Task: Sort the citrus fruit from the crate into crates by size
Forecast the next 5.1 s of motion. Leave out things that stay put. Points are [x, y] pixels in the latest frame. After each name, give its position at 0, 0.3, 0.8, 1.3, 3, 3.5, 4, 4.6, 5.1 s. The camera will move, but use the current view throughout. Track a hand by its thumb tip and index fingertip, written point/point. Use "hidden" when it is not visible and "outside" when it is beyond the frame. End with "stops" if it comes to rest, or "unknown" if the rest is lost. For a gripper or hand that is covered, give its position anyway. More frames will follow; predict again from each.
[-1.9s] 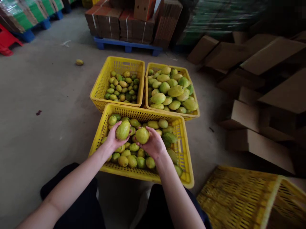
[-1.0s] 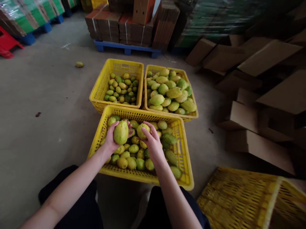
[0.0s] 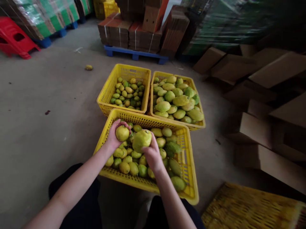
large bumpy yellow-green citrus: [142, 141] [143, 151] [145, 145] [150, 142] [191, 139] [200, 104] [203, 105] [200, 108] [200, 108]
small green and pale yellow lemon: [167, 132] [167, 132] [167, 132] [167, 132] [167, 132] [167, 132] [167, 132] [167, 131] [139, 136]
left hand: [122, 118]/[124, 122] [124, 120]/[126, 127] [124, 122]/[125, 125] [125, 126]/[131, 120] [112, 123]/[108, 122] [113, 121]/[110, 123] [113, 122]/[110, 123] [112, 123]/[109, 122] [136, 131]/[142, 132]
right hand: [142, 143]/[143, 131] [151, 135]/[141, 141] [154, 134]/[143, 134] [156, 131]/[148, 129] [201, 136]/[198, 134] [206, 98]/[207, 98] [214, 100]/[213, 98] [163, 135]/[168, 130] [151, 133]/[148, 132]

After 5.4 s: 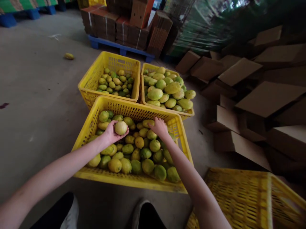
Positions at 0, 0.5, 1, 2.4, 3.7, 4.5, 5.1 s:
small green and pale yellow lemon: [120, 128] [121, 128] [120, 131] [121, 122] [126, 129] [129, 126] [128, 128]
large oval yellow lemon: [148, 123] [148, 123] [137, 125] [138, 135] [140, 132] [142, 131] [140, 134]
left hand: [119, 122]/[122, 121] [120, 123]/[120, 123] [121, 126]/[120, 125] [126, 125]/[125, 121] [130, 136]/[128, 122] [127, 125]/[125, 123] [130, 128]/[129, 124]
right hand: [148, 124]/[151, 121] [153, 118]/[153, 121] [133, 131]/[141, 120] [139, 135]/[136, 127] [134, 136]/[141, 125] [147, 128]/[140, 129] [140, 129]/[139, 128]

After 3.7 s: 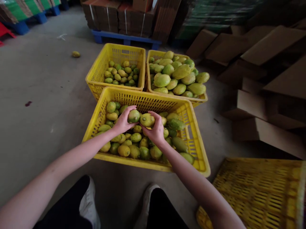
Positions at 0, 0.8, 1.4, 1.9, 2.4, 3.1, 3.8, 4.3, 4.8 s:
large oval yellow lemon: [147, 120] [152, 119] [151, 123] [151, 125] [151, 127] [150, 120] [145, 126] [146, 124] [146, 120]
left hand: [138, 123]/[135, 109] [134, 113]/[132, 112] [137, 116]/[136, 113] [134, 113]/[135, 112] [140, 123]/[135, 116] [140, 124]/[137, 112] [126, 108]/[136, 116] [127, 115]/[135, 124] [138, 119]/[133, 112]
right hand: [142, 123]/[148, 113] [154, 115]/[147, 117] [148, 117]/[146, 116] [152, 114]/[146, 116] [147, 115]/[144, 119] [142, 124]/[148, 115] [147, 119]/[143, 120] [150, 118]/[145, 120] [144, 121]/[152, 114]

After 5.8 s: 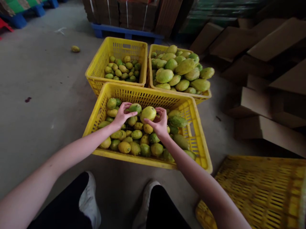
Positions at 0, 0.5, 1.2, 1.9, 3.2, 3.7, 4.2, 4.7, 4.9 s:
small green and pale yellow lemon: [135, 109] [133, 111] [130, 113] [126, 113] [127, 111] [132, 114] [134, 113] stops
large oval yellow lemon: [148, 114] [149, 119] [152, 119] [153, 119] [152, 120] [149, 122] [149, 117] stops
right hand: [145, 118]/[154, 110] [148, 114]/[147, 114] [159, 112]/[151, 113] [158, 113]/[152, 113] [155, 112]/[150, 112] [150, 115]/[144, 114] [152, 113]/[147, 112] [152, 110]/[142, 117] [151, 111]/[145, 117]

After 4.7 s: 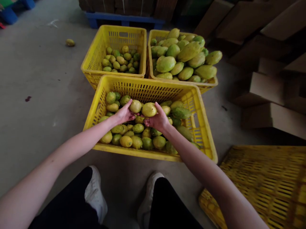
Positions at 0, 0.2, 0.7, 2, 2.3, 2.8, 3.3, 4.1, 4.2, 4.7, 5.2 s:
small green and pale yellow lemon: [135, 106] [137, 107] [136, 106] [137, 110] [137, 109] [137, 107] [139, 108] [128, 106] [127, 106] [128, 114] [127, 110]
large oval yellow lemon: [150, 110] [150, 110] [150, 110] [150, 108] [149, 108] [150, 109] [151, 112] [146, 117] [148, 116] [147, 116] [150, 116]
left hand: [131, 98]/[140, 107] [135, 99]/[141, 107] [138, 105]/[137, 101] [134, 115]/[141, 106] [132, 114]/[141, 105] [138, 115]/[139, 101] [142, 117]/[141, 104] [127, 95]/[131, 99] [126, 94]/[129, 99] [128, 97]/[135, 104] [127, 100]/[131, 103]
right hand: [153, 102]/[143, 111] [152, 103]/[146, 110] [145, 112]/[152, 104] [150, 115]/[150, 100] [149, 115]/[149, 101] [145, 116]/[151, 106] [147, 108]/[148, 107] [145, 108]/[144, 108] [148, 106]/[147, 107] [149, 106]/[144, 108] [152, 105]/[146, 107]

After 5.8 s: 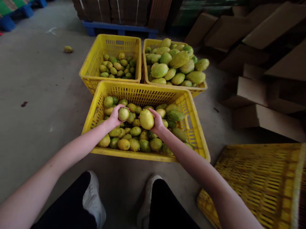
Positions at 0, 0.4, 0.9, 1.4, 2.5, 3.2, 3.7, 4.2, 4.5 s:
large oval yellow lemon: [147, 119] [147, 119] [150, 115] [160, 117] [153, 113] outside outside outside outside
right hand: [147, 108]/[143, 110] [148, 109]/[143, 110] [152, 107]/[147, 108] [155, 107]/[153, 108] [151, 111]/[148, 113] [183, 27]/[187, 16] unknown

